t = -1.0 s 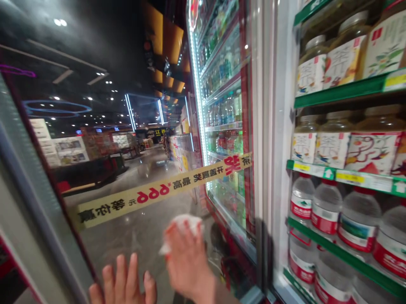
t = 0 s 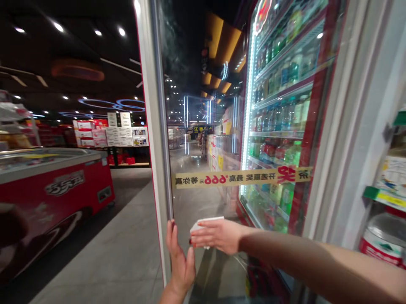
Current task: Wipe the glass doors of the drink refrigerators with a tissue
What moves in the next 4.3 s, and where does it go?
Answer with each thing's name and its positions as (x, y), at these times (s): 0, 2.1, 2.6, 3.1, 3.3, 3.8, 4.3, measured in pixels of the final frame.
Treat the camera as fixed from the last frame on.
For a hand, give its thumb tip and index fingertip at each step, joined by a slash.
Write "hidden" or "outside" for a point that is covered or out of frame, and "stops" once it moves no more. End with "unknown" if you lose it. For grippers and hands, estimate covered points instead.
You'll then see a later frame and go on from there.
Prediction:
white tissue: (204, 228) (245, 244) (250, 248) (247, 230) (286, 193) (286, 132) (283, 131)
right hand: (198, 220)/(181, 216) (235, 252)/(238, 238) (236, 257)/(228, 247) (239, 240)/(237, 222) (267, 205)/(275, 189) (272, 147)/(278, 127) (271, 146)/(267, 128)

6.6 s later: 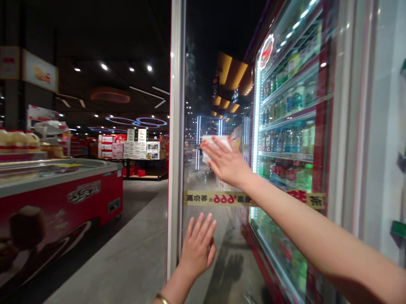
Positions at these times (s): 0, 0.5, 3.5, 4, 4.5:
white tissue: (215, 147) (205, 173) hidden outside (258, 291)
glass refrigerator door with yellow banner: (244, 176) (250, 178) hidden hidden (248, 184)
right hand: (206, 171)/(197, 156) (203, 185)/(192, 173) unknown

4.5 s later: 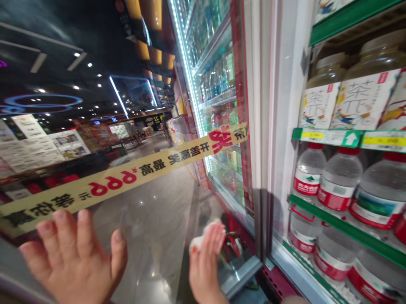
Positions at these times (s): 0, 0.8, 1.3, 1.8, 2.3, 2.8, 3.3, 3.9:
white tissue: (206, 239) (219, 162) (27, 129) (114, 262) (57, 205) (169, 210) (173, 202) outside
glass refrigerator door with yellow banner: (162, 144) (151, 140) (152, 138) (154, 141) (159, 141) (156, 136) (150, 136) (143, 135)
left hand: (126, 234)/(80, 215) (97, 263)/(49, 255) outside/(61, 303) outside/(93, 300) (132, 226)/(97, 208) (159, 234)/(170, 204) (174, 233)/(187, 185) (157, 106)/(140, 38)
right hand: (172, 267)/(170, 248) (200, 188)/(211, 164) (37, 194)/outside (129, 291)/(93, 283) (217, 169)/(221, 145) (215, 171)/(219, 147) (215, 169)/(218, 148) (217, 168)/(218, 148)

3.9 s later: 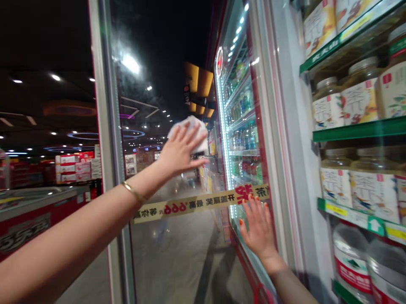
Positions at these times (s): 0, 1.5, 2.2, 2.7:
white tissue: (189, 135) (202, 203) (150, 128) (166, 151)
glass refrigerator door with yellow banner: (195, 182) (206, 177) (202, 179) (200, 181)
left hand: (212, 174)/(210, 143) (199, 217)/(211, 184) (182, 159)/(174, 134) (186, 178)/(180, 152)
right hand: (243, 219)/(245, 203) (246, 218)/(255, 205) (243, 218)/(248, 203) (244, 217)/(247, 201)

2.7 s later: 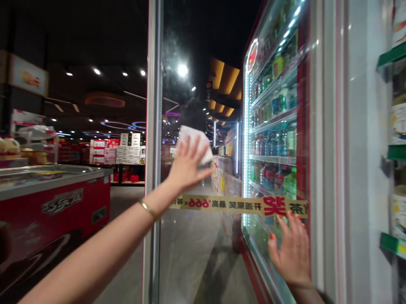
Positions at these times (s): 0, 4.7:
white tissue: (194, 145) (226, 300)
glass refrigerator door with yellow banner: (222, 182) (216, 188)
left hand: (212, 178)/(208, 149) (179, 275)/(179, 254)
right hand: (271, 231)/(280, 215) outside/(225, 285)

